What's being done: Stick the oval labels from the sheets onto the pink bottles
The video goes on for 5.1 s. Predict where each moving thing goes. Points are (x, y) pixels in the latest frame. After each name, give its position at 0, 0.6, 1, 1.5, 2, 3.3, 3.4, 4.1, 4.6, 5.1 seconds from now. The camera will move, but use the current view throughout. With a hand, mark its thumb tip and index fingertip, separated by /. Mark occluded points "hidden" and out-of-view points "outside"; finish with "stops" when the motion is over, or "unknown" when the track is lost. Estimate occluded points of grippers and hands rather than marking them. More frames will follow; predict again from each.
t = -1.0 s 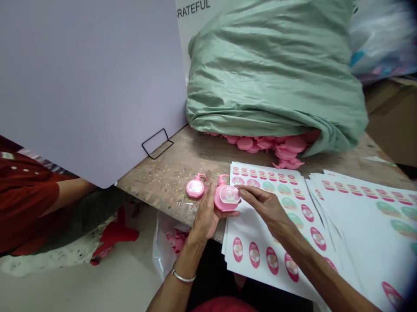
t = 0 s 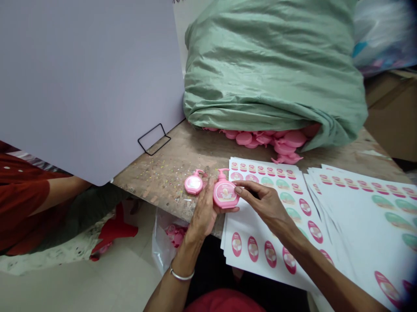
pink pump bottle: (194, 185) (194, 185) (194, 185) (188, 167) stops
pink pump bottle: (225, 195) (224, 194) (217, 201) (205, 184) stops
pink pump bottle: hidden hidden hidden (283, 151) (237, 213) (242, 190) stops
small black label tool: hidden (251, 191) (257, 172) (295, 159) (272, 196) (267, 186) (267, 187) (269, 188) (267, 189) (286, 185)
pink oval label: (225, 192) (224, 192) (217, 200) (204, 182) stops
pink oval label: (251, 179) (251, 179) (251, 179) (251, 179) (251, 179) (251, 179) (251, 179) (251, 179) (259, 185) (269, 181)
left hand: (215, 179)/(223, 177) (229, 188)/(228, 179) (224, 195)/(220, 189) (207, 178)/(203, 168) (240, 201)/(241, 199) (250, 183)/(247, 181) (250, 183)/(247, 181) (250, 183)/(248, 182) (249, 183)/(247, 181) (244, 181)/(245, 181)
right hand: (235, 188)/(232, 185) (236, 188)/(237, 181) (244, 177)/(252, 164) (290, 159)/(292, 160) (261, 199)/(258, 191) (266, 185)/(265, 190) (266, 186)/(265, 190) (263, 187)/(265, 191) (259, 187)/(265, 190) (271, 180)/(274, 183)

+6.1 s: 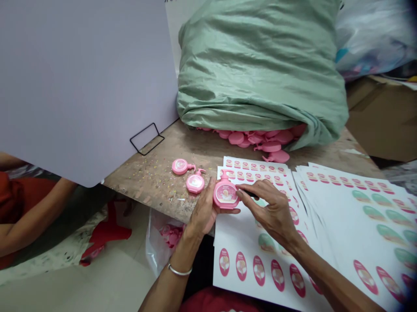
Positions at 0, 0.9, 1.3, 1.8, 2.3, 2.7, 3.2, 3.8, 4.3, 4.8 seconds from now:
pink pump bottle: (226, 195) (226, 195) (218, 197) (197, 209) (177, 192) stops
pink pump bottle: hidden hidden hidden hidden hidden hidden (191, 189) (194, 206) (214, 204) (217, 196)
small black label tool: (250, 193) (251, 194) (253, 184) (232, 179) (222, 187) (213, 194) (200, 205) (210, 214) (239, 182) (246, 184)
pink oval label: (226, 193) (226, 193) (217, 195) (196, 207) (176, 191) (179, 190) stops
left hand: (215, 178)/(228, 178) (233, 190)/(234, 183) (227, 195)/(223, 183) (197, 204)/(199, 196) (174, 183)/(175, 187) (173, 181)/(177, 186) (174, 184)/(175, 180) (189, 206)/(197, 195) (218, 196)/(216, 190) (225, 190)/(221, 187)
right hand: (239, 193)/(235, 187) (241, 192)/(238, 187) (236, 192)/(242, 173) (218, 184)/(221, 175) (239, 142)/(237, 139) (232, 141)/(237, 144) (202, 201)/(191, 191) (193, 218)/(197, 215) (237, 180)/(239, 181) (244, 184)/(245, 185)

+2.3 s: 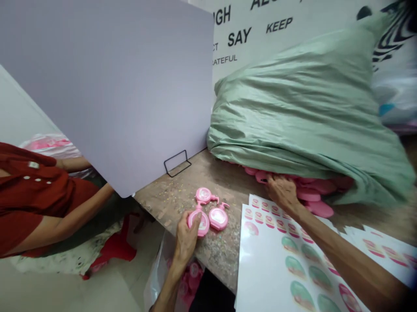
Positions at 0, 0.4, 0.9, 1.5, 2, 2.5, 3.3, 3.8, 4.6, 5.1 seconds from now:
pink pump bottle: hidden hidden (219, 225) (221, 245) (240, 249) (244, 240) (251, 241) (253, 242) (268, 263) (254, 248)
small black label tool: (251, 231) (241, 237) (227, 245) (239, 261) (269, 228) (278, 234) (277, 236) (278, 236) (287, 245) (295, 255)
pink oval label: (251, 229) (251, 229) (251, 229) (251, 229) (251, 229) (251, 229) (251, 229) (266, 234) (271, 222) (268, 249)
left hand: (201, 213)/(199, 217) (199, 211)/(201, 216) (200, 213)/(200, 210) (217, 243)/(224, 233) (247, 241)/(243, 232) (254, 235)/(248, 230) (260, 235)/(257, 231) (262, 238)/(258, 232) (279, 268)/(280, 264) (243, 220)/(262, 233)
right hand: (269, 183)/(267, 178) (261, 180)/(266, 184) (228, 241)/(220, 227) (220, 259)/(223, 257) (267, 226)/(268, 228) (275, 233)/(276, 235) (277, 236)/(275, 239) (269, 232)/(276, 237) (266, 216)/(278, 229) (272, 246)/(267, 240)

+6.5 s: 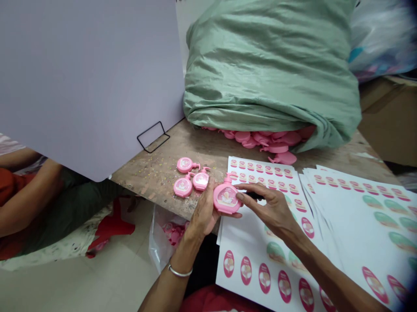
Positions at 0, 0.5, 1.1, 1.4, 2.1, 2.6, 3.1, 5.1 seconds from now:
pink pump bottle: (227, 199) (227, 199) (228, 199) (228, 200) (230, 204) (228, 203) (228, 203) (198, 195)
small black label tool: (253, 196) (253, 195) (254, 195) (254, 196) (257, 194) (259, 197) (259, 197) (296, 163)
pink oval label: (227, 197) (227, 197) (227, 197) (228, 198) (230, 203) (228, 202) (228, 202) (197, 194)
left hand: (214, 178)/(229, 181) (215, 177)/(229, 180) (218, 179)/(231, 179) (224, 182)/(231, 179) (223, 183)/(232, 180) (218, 180)/(234, 181) (216, 180)/(235, 183) (195, 183)/(199, 178)
right hand: (236, 195)/(235, 188) (236, 195)/(234, 188) (237, 195)/(235, 186) (237, 195)/(236, 187) (241, 195)/(240, 189) (241, 200)/(242, 192) (243, 196)/(244, 195) (277, 164)/(291, 158)

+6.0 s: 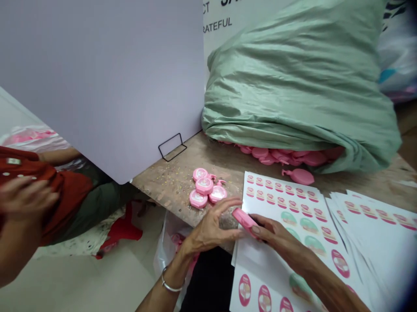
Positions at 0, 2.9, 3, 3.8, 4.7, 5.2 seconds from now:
pink pump bottle: (246, 220) (242, 224) (243, 224) (256, 240) stops
small black label tool: (257, 220) hidden outside (297, 246) (298, 248) (297, 249)
white sheet of labels: (290, 247) hidden outside stops
left hand: (243, 228)/(245, 202) (253, 218)/(245, 211) (256, 217)/(247, 212) (267, 234)/(262, 231) (266, 233)/(260, 227) (266, 232)/(261, 228)

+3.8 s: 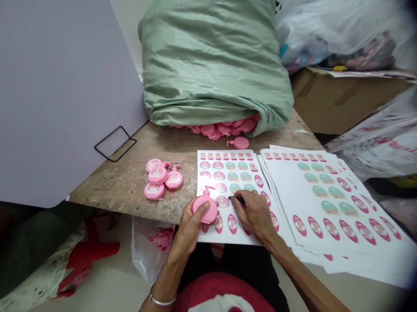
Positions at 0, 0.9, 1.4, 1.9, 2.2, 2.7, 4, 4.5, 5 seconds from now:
pink pump bottle: (205, 209) (207, 207) (207, 206) (208, 206) (207, 207) (206, 206) (204, 206) (196, 207) (176, 194)
small black label tool: (238, 199) (239, 201) (238, 202) (238, 204) (233, 205) (231, 205) (229, 200) (224, 184) hidden
pink oval label: (222, 202) (222, 202) (222, 201) (215, 202) (209, 206) (207, 206) (205, 206) (196, 206) (176, 193)
left hand: (211, 201)/(210, 199) (212, 200)/(211, 196) (212, 199)/(211, 196) (196, 194)/(210, 194) (195, 195)/(211, 194) (193, 194)/(210, 192) (206, 200)/(209, 195) (191, 197)/(194, 197) (176, 186)/(173, 186)
right hand: (234, 198)/(235, 197) (235, 199)/(236, 202) (229, 200)/(236, 202) (227, 201)/(224, 196) (221, 205)/(217, 199) (219, 204)/(216, 198) (217, 203)/(224, 193) (213, 186)/(218, 177) (235, 146)/(246, 138)

